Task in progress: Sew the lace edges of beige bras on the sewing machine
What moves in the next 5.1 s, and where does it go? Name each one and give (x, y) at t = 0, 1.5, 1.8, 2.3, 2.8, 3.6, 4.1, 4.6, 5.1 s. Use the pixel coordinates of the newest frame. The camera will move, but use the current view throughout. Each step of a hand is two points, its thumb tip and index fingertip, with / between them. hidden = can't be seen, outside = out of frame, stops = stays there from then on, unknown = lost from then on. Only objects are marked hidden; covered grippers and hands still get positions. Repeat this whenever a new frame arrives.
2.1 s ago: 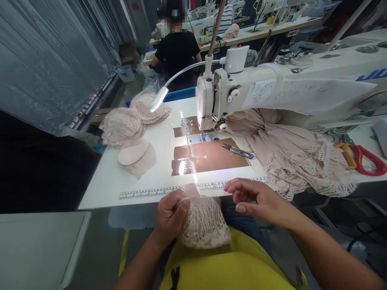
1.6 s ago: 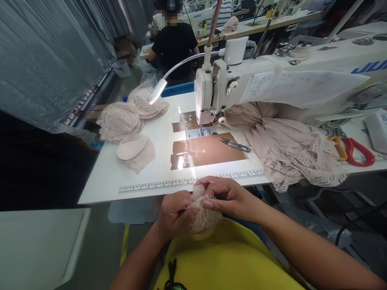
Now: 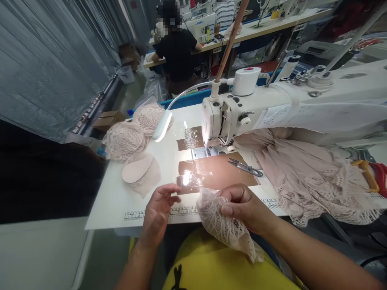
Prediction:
beige lace bra cup: (224, 222) (188, 223) (198, 217) (201, 212) (207, 211) (174, 166) (190, 160) (191, 156) (193, 154)
left hand: (163, 207)/(174, 190) (196, 244)/(194, 205) (199, 226)/(192, 225) (199, 201)/(200, 207) (204, 202)/(206, 201) (192, 162)/(192, 167) (215, 171)/(214, 174) (208, 159)/(212, 157) (207, 156)/(211, 157)
right hand: (222, 209)/(228, 213) (199, 228)/(204, 233) (202, 209)/(204, 215) (203, 195)/(209, 203) (208, 194)/(211, 199) (231, 168)/(226, 170) (221, 172)/(214, 173) (220, 164)/(211, 160) (223, 164)/(211, 159)

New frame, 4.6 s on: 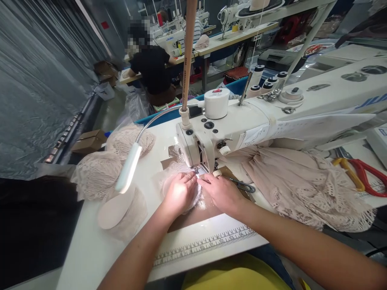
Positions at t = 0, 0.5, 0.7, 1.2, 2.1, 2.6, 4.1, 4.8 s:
beige lace bra cup: (177, 181) (179, 178) (178, 177) (177, 183) (197, 214) (189, 206) (182, 196) (181, 197)
left hand: (196, 183)/(200, 178) (194, 180)/(199, 178) (192, 180)/(195, 176) (183, 194)/(191, 184) (197, 195)/(199, 181) (186, 192)/(199, 179) (198, 205)/(206, 197) (192, 201)/(201, 186)
right hand: (210, 185)/(199, 181) (212, 185)/(200, 180) (212, 184)/(199, 180) (212, 184)/(200, 182) (210, 186)/(202, 184) (210, 185)/(202, 185) (223, 207)/(209, 205) (222, 200)/(210, 198)

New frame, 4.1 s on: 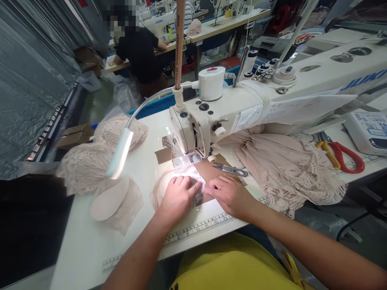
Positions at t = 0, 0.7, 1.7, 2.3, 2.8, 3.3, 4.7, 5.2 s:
beige lace bra cup: (177, 184) (177, 185) (170, 169) (165, 164) (163, 165) (165, 165) (187, 192) (187, 193)
left hand: (193, 192)/(201, 184) (188, 188)/(196, 174) (186, 175)/(194, 169) (185, 169)/(192, 164) (184, 167)/(191, 160) (183, 168)/(191, 162) (186, 178)/(185, 175) (189, 182)/(193, 169)
right hand: (217, 192)/(204, 191) (217, 186)/(205, 185) (206, 174)/(200, 176) (205, 171)/(194, 168) (202, 170)/(193, 167) (201, 172)/(191, 168) (206, 170)/(197, 171) (205, 172)/(196, 172)

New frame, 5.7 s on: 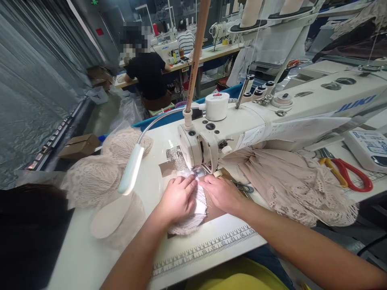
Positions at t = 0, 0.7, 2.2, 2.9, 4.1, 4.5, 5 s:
beige lace bra cup: (187, 205) (182, 193) (178, 184) (178, 181) stops
left hand: (192, 195)/(198, 181) (190, 193)/(199, 182) (191, 191)/(198, 182) (191, 190)/(198, 182) (189, 195)/(197, 189) (192, 199)/(195, 199) (193, 190)/(192, 191)
right hand: (209, 187)/(200, 186) (207, 186)/(198, 183) (206, 187)/(200, 186) (209, 190)/(199, 189) (209, 189)/(200, 189) (203, 193)/(200, 188) (203, 200)/(201, 202)

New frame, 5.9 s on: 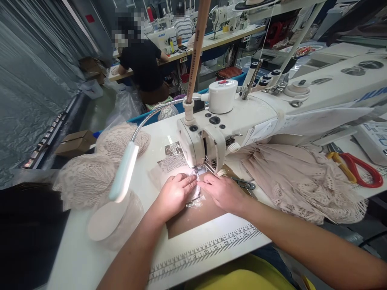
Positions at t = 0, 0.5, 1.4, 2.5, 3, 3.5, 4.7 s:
left hand: (189, 189)/(199, 182) (194, 192)/(197, 184) (195, 194)/(193, 194) (198, 194)/(196, 196) (199, 195)/(200, 191) (196, 189)/(198, 183) (195, 188)/(196, 178)
right hand: (212, 187)/(202, 186) (209, 184)/(202, 183) (204, 200)/(203, 202) (208, 194)/(205, 197) (207, 192)/(202, 194) (207, 193)/(203, 195) (209, 181)/(200, 178)

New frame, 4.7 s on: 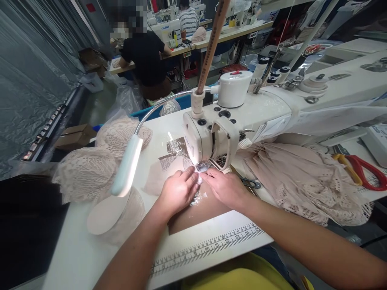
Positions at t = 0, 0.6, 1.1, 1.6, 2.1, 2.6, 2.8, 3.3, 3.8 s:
beige lace bra cup: (173, 173) (173, 171) (171, 165) (164, 161) (152, 165) stops
beige oval bra pad with mesh lining: (113, 217) (113, 217) (113, 217) (113, 217) (113, 222) (196, 234) (205, 212) (207, 208) (199, 200)
left hand: (198, 185)/(198, 175) (199, 192)/(203, 182) (193, 182)/(195, 171) (180, 173)/(181, 164) (109, 202)/(104, 206) (181, 231)/(183, 206) (191, 192)/(192, 192) (206, 194)/(208, 188) (201, 194)/(198, 175)
right hand: (211, 179)/(202, 176) (211, 184)/(203, 181) (210, 180)/(200, 175) (212, 178)/(205, 177) (214, 177)/(210, 173) (215, 181)/(210, 183) (214, 195)/(212, 199) (211, 191)/(210, 190) (207, 186)/(203, 179)

